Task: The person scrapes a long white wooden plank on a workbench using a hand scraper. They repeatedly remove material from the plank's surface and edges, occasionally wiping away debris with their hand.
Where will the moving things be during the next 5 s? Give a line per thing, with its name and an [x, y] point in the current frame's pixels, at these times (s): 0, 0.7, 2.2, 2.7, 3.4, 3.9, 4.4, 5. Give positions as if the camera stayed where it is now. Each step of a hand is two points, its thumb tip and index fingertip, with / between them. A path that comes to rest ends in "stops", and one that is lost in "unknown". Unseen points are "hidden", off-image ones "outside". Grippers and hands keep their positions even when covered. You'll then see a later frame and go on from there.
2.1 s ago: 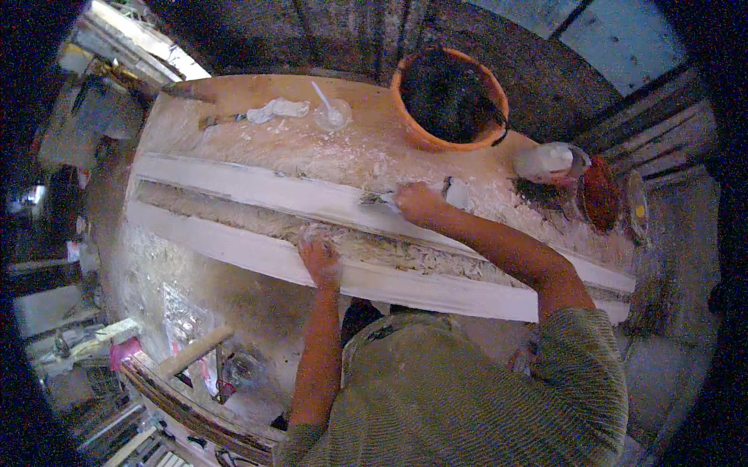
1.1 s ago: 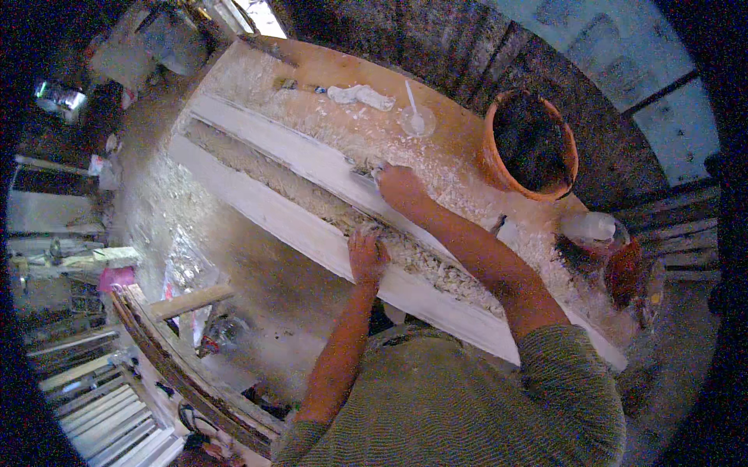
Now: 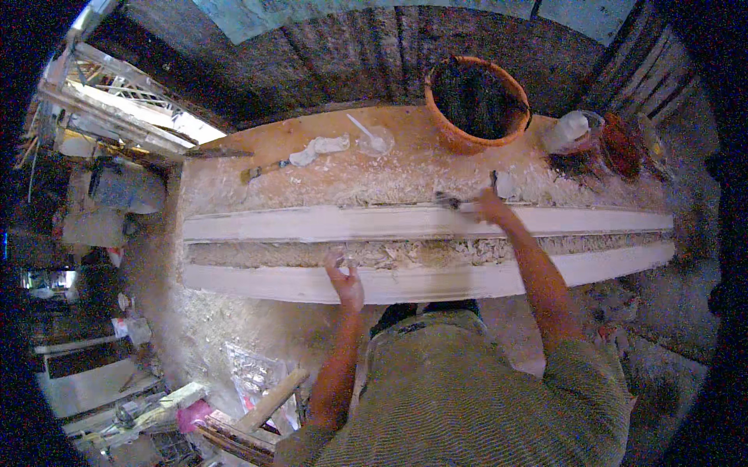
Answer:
small metal hand scraper: [455, 203] [375, 201] [502, 200] [451, 201] [522, 247] [463, 249] [497, 241] [406, 241]
left hand: [350, 260]/[336, 253] [371, 222]/[374, 211] [495, 212]/[492, 205] [453, 207]/[460, 194] [500, 262]/[503, 244] [396, 266]/[374, 258] [392, 258]/[371, 245] [366, 269]/[349, 261]
right hand: [460, 220]/[463, 206] [468, 246]/[474, 231] [548, 271]/[552, 261] [537, 278]/[540, 269] [514, 246]/[508, 239] [472, 270]/[469, 253] [499, 249]/[497, 230] [426, 252]/[431, 243]

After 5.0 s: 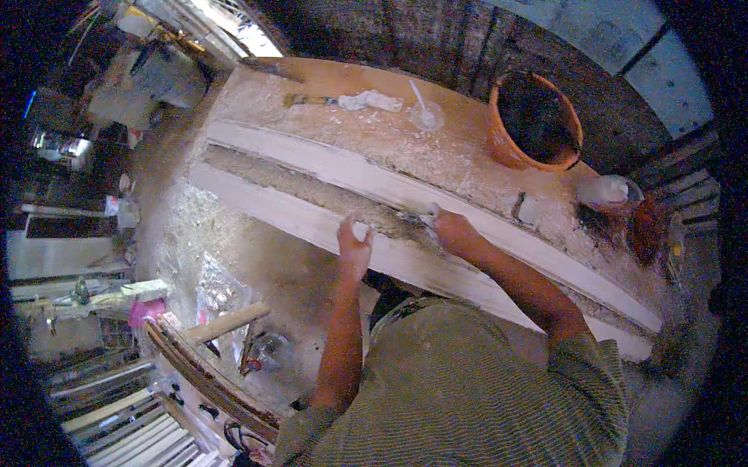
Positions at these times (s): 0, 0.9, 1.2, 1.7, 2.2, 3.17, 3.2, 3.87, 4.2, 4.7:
small metal hand scraper: [417, 218] [350, 184] [429, 216] [373, 199] [289, 162] [225, 145] [224, 146] [294, 166] [217, 139] [241, 148]
left hand: [370, 228]/[356, 214] [321, 193]/[324, 185] [305, 195]/[306, 189] [284, 187]/[283, 177] [262, 187]/[263, 177] [234, 182]/[234, 175] [232, 182]/[232, 176] [203, 169]/[209, 164] [192, 163]/[198, 157] [187, 181]/[193, 174]
right hand: [432, 237]/[440, 231] [356, 194]/[361, 185] [436, 234]/[423, 217] [372, 208]/[372, 191] [296, 173]/[300, 174] [232, 157]/[238, 155] [225, 157]/[231, 156] [297, 182]/[305, 173] [220, 148]/[223, 146] [246, 155]/[247, 151]

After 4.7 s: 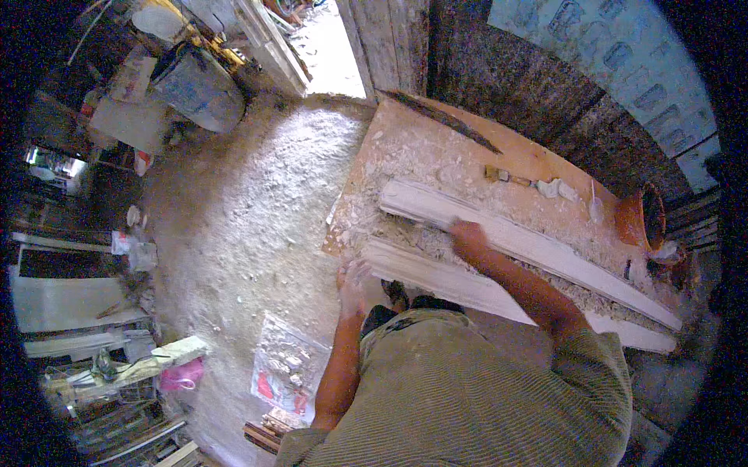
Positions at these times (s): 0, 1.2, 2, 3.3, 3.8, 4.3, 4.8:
small metal hand scraper: [443, 228] [419, 242] [520, 265] [481, 244] [504, 237] [484, 247] [459, 233]
left hand: [353, 266]/[354, 254] [381, 246]/[379, 235] [471, 236]/[470, 243] [471, 228]/[469, 232] [444, 207]/[433, 196] [449, 226]/[439, 219] [441, 210]/[429, 204]
right hand: [457, 239]/[454, 233] [427, 259]/[436, 249] [525, 287]/[527, 269] [492, 257]/[491, 253] [511, 259]/[510, 240] [495, 266]/[490, 250] [467, 252]/[465, 233]

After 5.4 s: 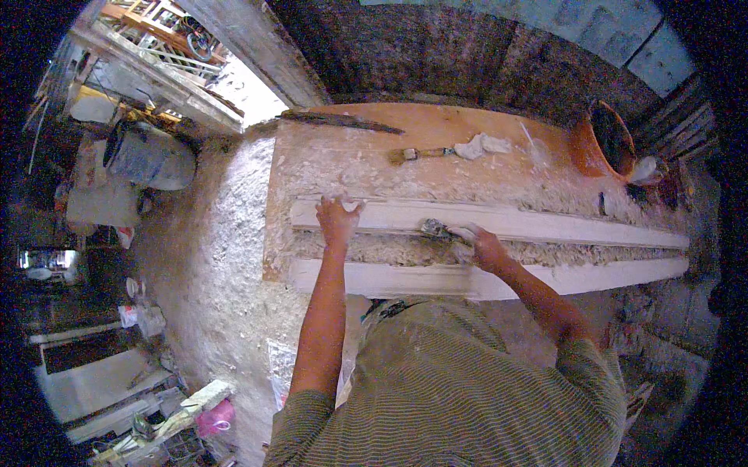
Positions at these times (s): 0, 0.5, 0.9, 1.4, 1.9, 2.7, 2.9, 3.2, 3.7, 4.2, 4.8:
small metal hand scraper: [442, 231] [396, 230] [380, 229] [464, 209] [445, 206] [324, 203] [423, 199] [351, 196] [298, 193] [406, 198] [463, 202]
left hand: [362, 206]/[340, 198] [363, 216]/[354, 208] [342, 189]/[321, 180] [325, 240]/[305, 230] [333, 242]/[315, 229] [323, 248]/[316, 233] [310, 244]/[309, 229] [302, 232]/[304, 223] [293, 209]/[295, 201] [396, 205]/[395, 198] [455, 209]/[453, 200]
right hand: [459, 251]/[453, 231] [413, 246]/[406, 233] [401, 246]/[398, 236] [482, 216]/[482, 210] [469, 208]/[463, 202] [339, 208]/[337, 203] [426, 212]/[424, 200] [364, 207]/[370, 202] [380, 257]/[389, 241] [454, 315]/[459, 308] [457, 265]/[480, 255]

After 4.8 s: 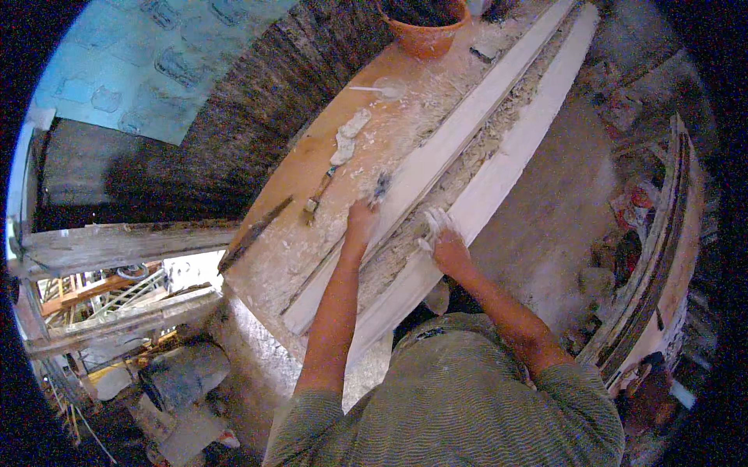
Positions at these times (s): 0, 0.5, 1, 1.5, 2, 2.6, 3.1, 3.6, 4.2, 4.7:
small metal hand scraper: [378, 193] [360, 223] [369, 213] [408, 166] [389, 183] [404, 158] [446, 149] [451, 157] [414, 232] [411, 252]
left hand: [377, 204]/[371, 199] [351, 244]/[351, 231] [356, 235]/[355, 226] [399, 186]/[395, 177] [388, 201]/[379, 195] [404, 171]/[397, 172] [446, 174]/[441, 168] [563, 222]/[556, 211] [568, 240]/[566, 236] [552, 269]/[552, 265]
right hand: [422, 241]/[428, 214] [432, 250]/[427, 227] [435, 241]/[432, 218] [481, 190]/[477, 172] [485, 166]/[477, 154] [492, 217]/[490, 209] [486, 196]/[477, 186] [463, 174]/[462, 175] [430, 243]/[427, 238] [427, 261]/[419, 252]

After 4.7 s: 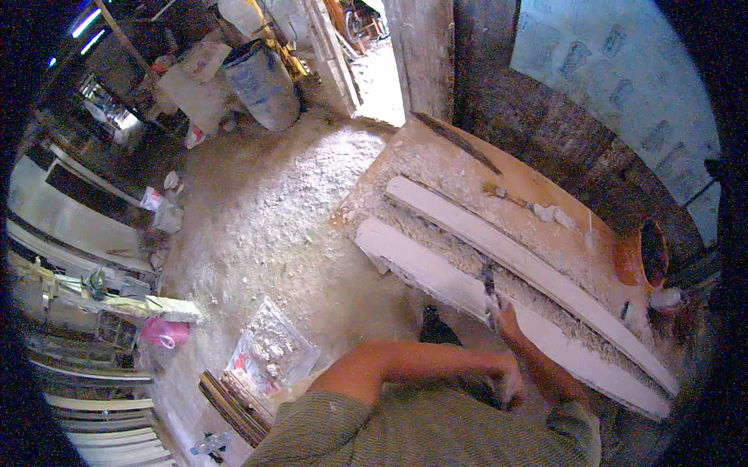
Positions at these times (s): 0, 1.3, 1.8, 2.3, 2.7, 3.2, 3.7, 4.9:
small metal hand scraper: [490, 286] [424, 193] [407, 193] [397, 190] [394, 186] [406, 170] [392, 183] [412, 173]
left hand: [503, 407]/[503, 407] [416, 304]/[421, 312] [374, 188]/[367, 178] [374, 192]/[368, 186] [368, 191]/[363, 190] [368, 202]/[364, 200] [374, 193]/[374, 193] [432, 221]/[422, 204]
right hand: [487, 301]/[489, 293] [422, 211]/[430, 202] [423, 205]/[421, 200] [412, 199]/[413, 196] [408, 193]/[410, 192] [410, 176]/[413, 176] [401, 188]/[402, 186] [416, 175]/[417, 173]

